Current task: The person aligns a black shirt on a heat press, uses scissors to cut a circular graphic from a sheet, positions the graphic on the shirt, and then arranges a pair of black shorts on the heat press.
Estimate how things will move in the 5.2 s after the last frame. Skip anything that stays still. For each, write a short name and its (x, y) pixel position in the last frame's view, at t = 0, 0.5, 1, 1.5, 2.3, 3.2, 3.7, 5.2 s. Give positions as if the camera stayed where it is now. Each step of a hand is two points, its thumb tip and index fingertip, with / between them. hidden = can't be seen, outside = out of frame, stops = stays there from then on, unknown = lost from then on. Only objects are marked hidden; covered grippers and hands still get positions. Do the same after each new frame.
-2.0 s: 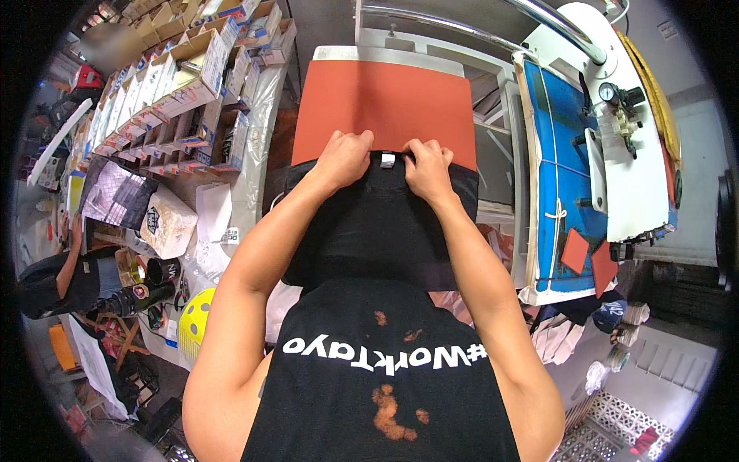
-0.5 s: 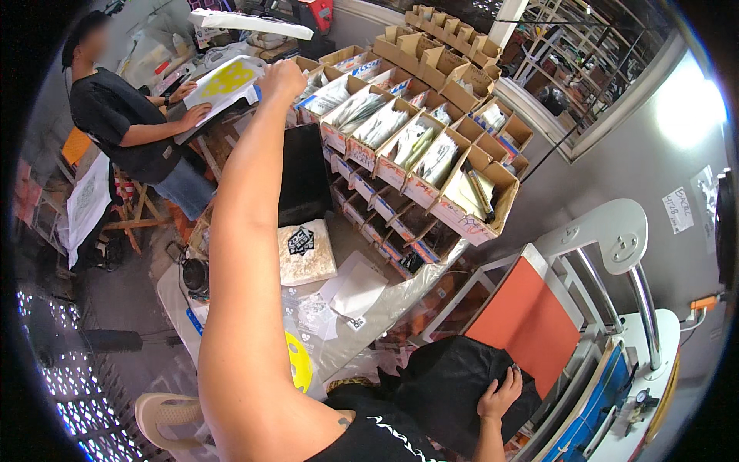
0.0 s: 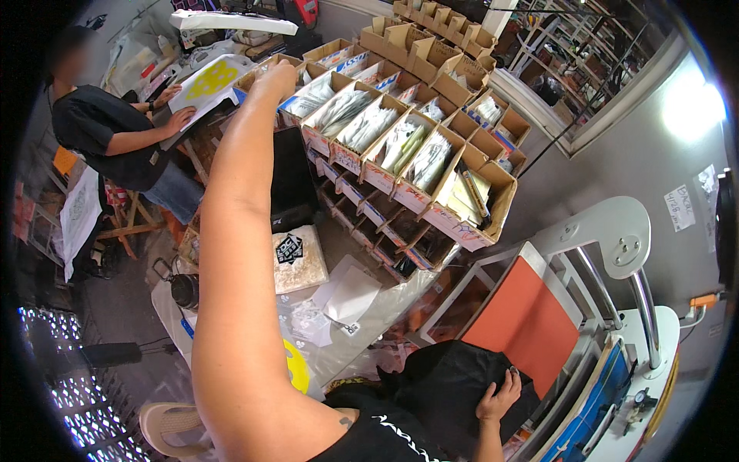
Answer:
small neck label transfer: hidden hidden hidden (295, 74) (383, 200) (497, 377) stops
left hand: (283, 86)/(291, 80) (284, 78)/(275, 75) (283, 68)/(280, 64) (286, 65)/(284, 64) (383, 202)/(384, 199) (480, 381)/(478, 376) (477, 385)/(489, 381) (478, 383)/(481, 381)
right hand: (494, 384)/(510, 372) (494, 383)/(510, 371) (493, 383)/(509, 371) (493, 384)/(509, 372) (504, 387)/(519, 377) (499, 393)/(505, 390) (490, 398)/(499, 387) (563, 448)/(563, 450)

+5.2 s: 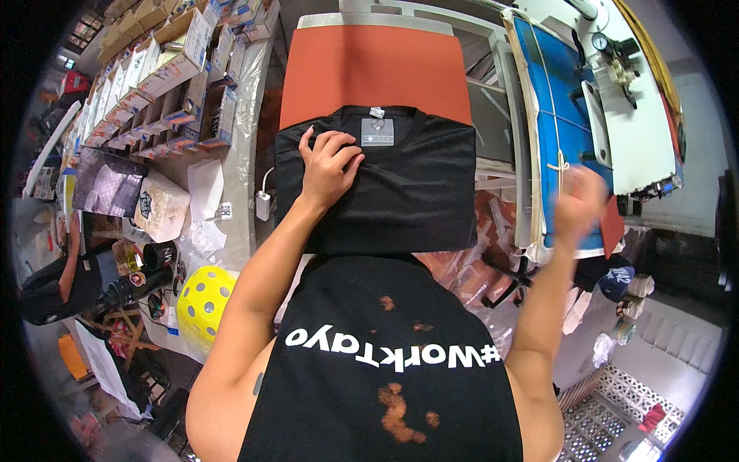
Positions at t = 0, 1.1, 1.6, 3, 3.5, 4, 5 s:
black shirt: (381, 191) (370, 197) (371, 197) (402, 349) stops
blue and white heat press head: (591, 121) (591, 121) (591, 121) (550, 115) (455, 97) (377, 78) (381, 74)
left hand: (359, 157)/(357, 152) (365, 156)/(364, 145) (365, 158)/(365, 147) (282, 250)/(282, 247) (267, 274)/(267, 271) (274, 326)/(273, 321) unknown
right hand: (565, 171)/(569, 174) (399, 156)/(400, 142) (399, 157)/(398, 143) (570, 184)/(588, 180) (455, 172)/(556, 130) (374, 168)/(455, 110) (355, 171)/(379, 148)

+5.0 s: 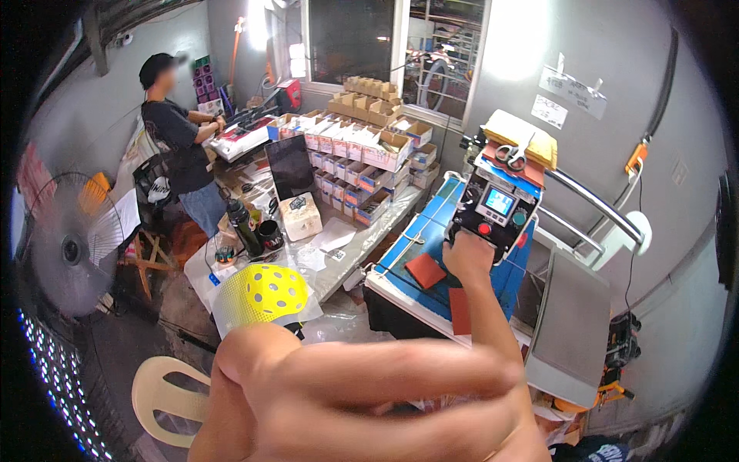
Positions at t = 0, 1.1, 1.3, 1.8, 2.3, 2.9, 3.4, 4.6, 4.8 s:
left hand: (560, 457)/(550, 456) (484, 304)/(483, 300) (485, 304)/(483, 301) (486, 303)/(484, 301) (458, 294)/(445, 292) (446, 302)/(436, 300) (431, 308)/(430, 304) (438, 313)/(434, 312) (439, 303)/(434, 310)

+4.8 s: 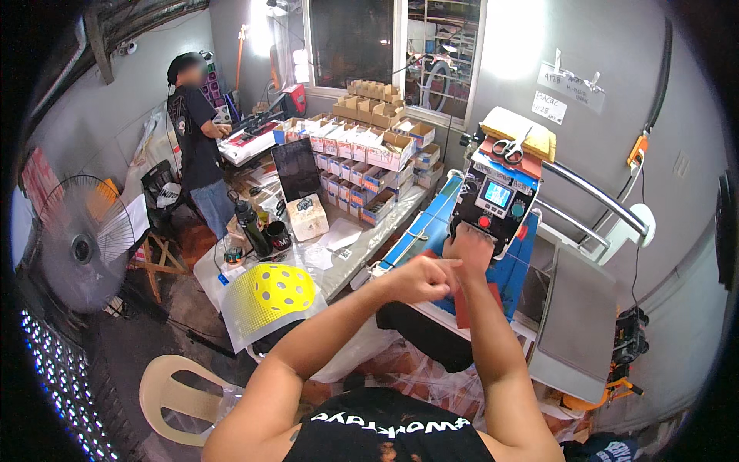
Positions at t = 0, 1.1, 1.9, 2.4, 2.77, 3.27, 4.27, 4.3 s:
black shirt: (427, 335) (427, 335) (427, 335) (427, 335) (440, 252) (438, 258) (449, 254) (446, 255)
blue and white heat press head: (476, 222) (470, 218) (481, 220) (538, 246) (565, 263) (574, 273) (603, 274) (603, 274)
left hand: (441, 296)/(436, 302) (459, 325)/(448, 325) (421, 354)/(423, 350) (350, 361)/(348, 365) (442, 241)/(445, 238) (445, 234)/(447, 230) (417, 231)/(417, 228) (414, 228)/(414, 226)
right hand: (454, 238)/(462, 236) (452, 237)/(458, 235) (452, 242)/(465, 239) (527, 278)/(538, 288) (562, 291)/(575, 294) (579, 306)/(587, 307) (595, 307)/(605, 311) (585, 296)/(596, 300)

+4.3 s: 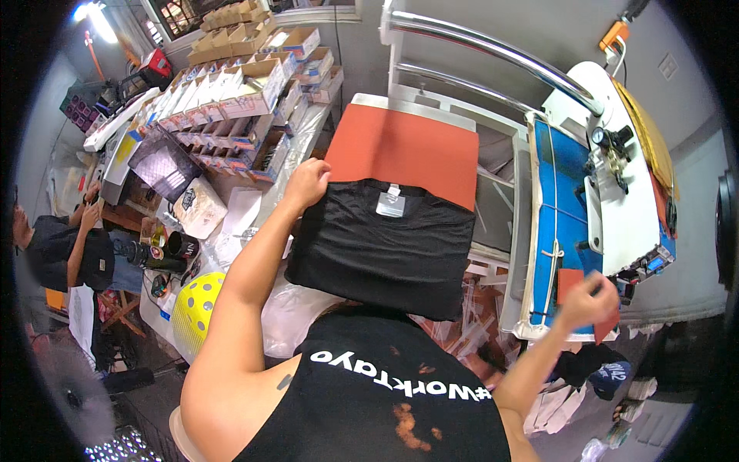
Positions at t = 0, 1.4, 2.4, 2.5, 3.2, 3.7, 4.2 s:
black shirt: (381, 248) (407, 177) (415, 158) (411, 152) (408, 193) (401, 205) (394, 205)
left hand: (332, 176)/(331, 171) (281, 107)/(283, 106) (373, 100)/(370, 87) (356, 125)/(352, 113) (293, 260)/(294, 257) (290, 269)/(292, 268) (297, 254)/(299, 256)
right hand: (586, 265)/(599, 271) (570, 184)/(568, 180) (487, 140)/(498, 135) (481, 177)/(488, 174) (481, 306)/(478, 307) (470, 319)/(470, 319) (480, 299)/(478, 300)

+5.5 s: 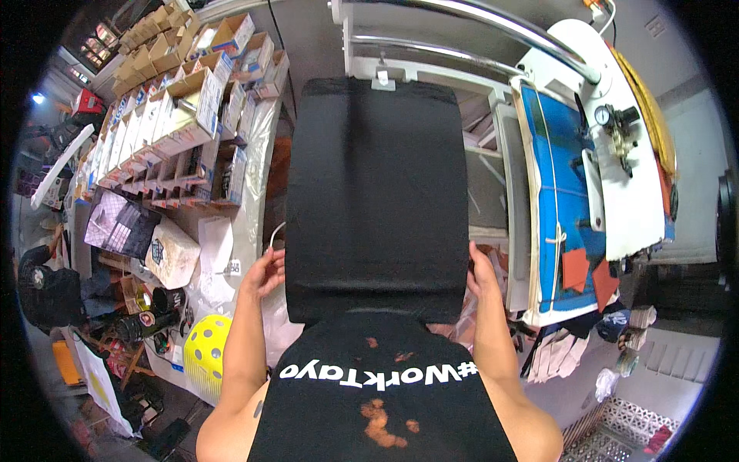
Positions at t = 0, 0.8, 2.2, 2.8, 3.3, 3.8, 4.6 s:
yellow ball graphic sheet: (207, 352) (207, 352) (207, 352) (207, 352) (220, 376) (195, 397) (393, 170)
black-handled scissors: (673, 196) (673, 196) (673, 196) hidden hidden hidden (493, 290)
left hand: (270, 248)/(290, 253) (276, 126)/(282, 123) (283, 293)/(285, 293) (273, 292)/(271, 286) (241, 357)/(226, 353) (198, 386)/(195, 378) (287, 173)/(274, 163)
right hand: (471, 243)/(457, 243) (478, 138)/(473, 136) (466, 279)/(465, 280) (686, 206)/(691, 197) unknown

